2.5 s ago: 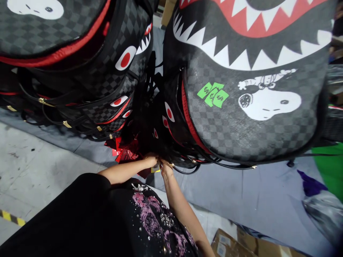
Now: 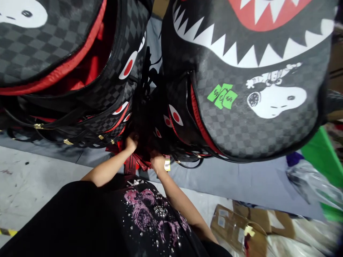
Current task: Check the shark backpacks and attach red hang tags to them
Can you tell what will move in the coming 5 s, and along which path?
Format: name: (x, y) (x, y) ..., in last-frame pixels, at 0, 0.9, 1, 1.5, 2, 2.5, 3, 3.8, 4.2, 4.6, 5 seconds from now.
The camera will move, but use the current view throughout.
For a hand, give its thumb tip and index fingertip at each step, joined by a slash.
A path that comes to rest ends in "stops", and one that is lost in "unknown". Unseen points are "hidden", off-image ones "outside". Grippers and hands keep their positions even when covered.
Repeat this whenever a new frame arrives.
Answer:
red hang tag with yellow label: hidden (151, 160) (151, 160) (151, 162) (154, 162) (160, 159) (156, 163) (160, 163) (160, 163) (163, 164) (165, 164)
left hand: (136, 137)/(137, 132) (149, 149)/(154, 148) (150, 149)/(155, 150) (154, 147)/(159, 150) (159, 158)/(164, 150) (163, 154)/(165, 155) (168, 155)/(168, 155) (166, 158)/(166, 161) stops
right hand: (153, 154)/(150, 155) (168, 156)/(168, 151) (168, 158)/(170, 153) (169, 157)/(169, 153) (168, 159)/(169, 162) (168, 165)/(168, 168) (171, 157)/(171, 159) stops

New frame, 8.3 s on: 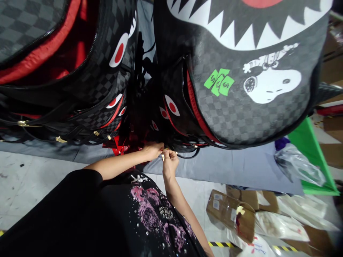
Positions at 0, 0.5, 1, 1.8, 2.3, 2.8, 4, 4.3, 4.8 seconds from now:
red hang tag with yellow label: hidden hidden hidden (137, 156) (143, 140) (143, 126) (157, 144) (163, 149) (171, 148)
left hand: (162, 150)/(162, 151) (161, 150)/(162, 152) (162, 150)/(163, 153) (128, 142)/(129, 144) (144, 133)/(148, 132) (162, 130)/(166, 131) (162, 140)/(164, 139) (168, 143)/(169, 144) (173, 147)/(176, 148)
right hand: (166, 149)/(164, 152) (165, 149)/(164, 152) (165, 148)/(164, 151) (134, 131)/(135, 136) (171, 138)/(175, 132) (179, 141)/(177, 138) (182, 147)/(180, 147) (175, 149)/(176, 149) (176, 145)/(176, 145)

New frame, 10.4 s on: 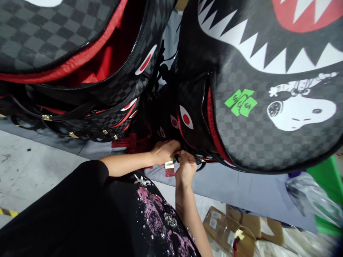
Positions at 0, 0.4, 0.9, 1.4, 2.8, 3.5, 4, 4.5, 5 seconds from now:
red hang tag with yellow label: hidden hidden hidden (127, 156) (180, 163) (184, 155) (194, 173) (188, 168) (186, 169)
left hand: (176, 151)/(178, 149) (143, 141)/(144, 140) (139, 142)/(140, 141) (133, 143)/(133, 145) (184, 157)/(193, 148) (191, 148)/(191, 146) (196, 168)/(208, 171) (193, 160)/(192, 161) (188, 157)/(187, 156)
right hand: (183, 150)/(181, 152) (161, 152)/(161, 152) (147, 137)/(146, 140) (151, 138)/(149, 139) (223, 168)/(212, 168) (217, 171)/(204, 169) (214, 169)/(205, 168) (206, 161)/(200, 164) (200, 161)/(195, 164)

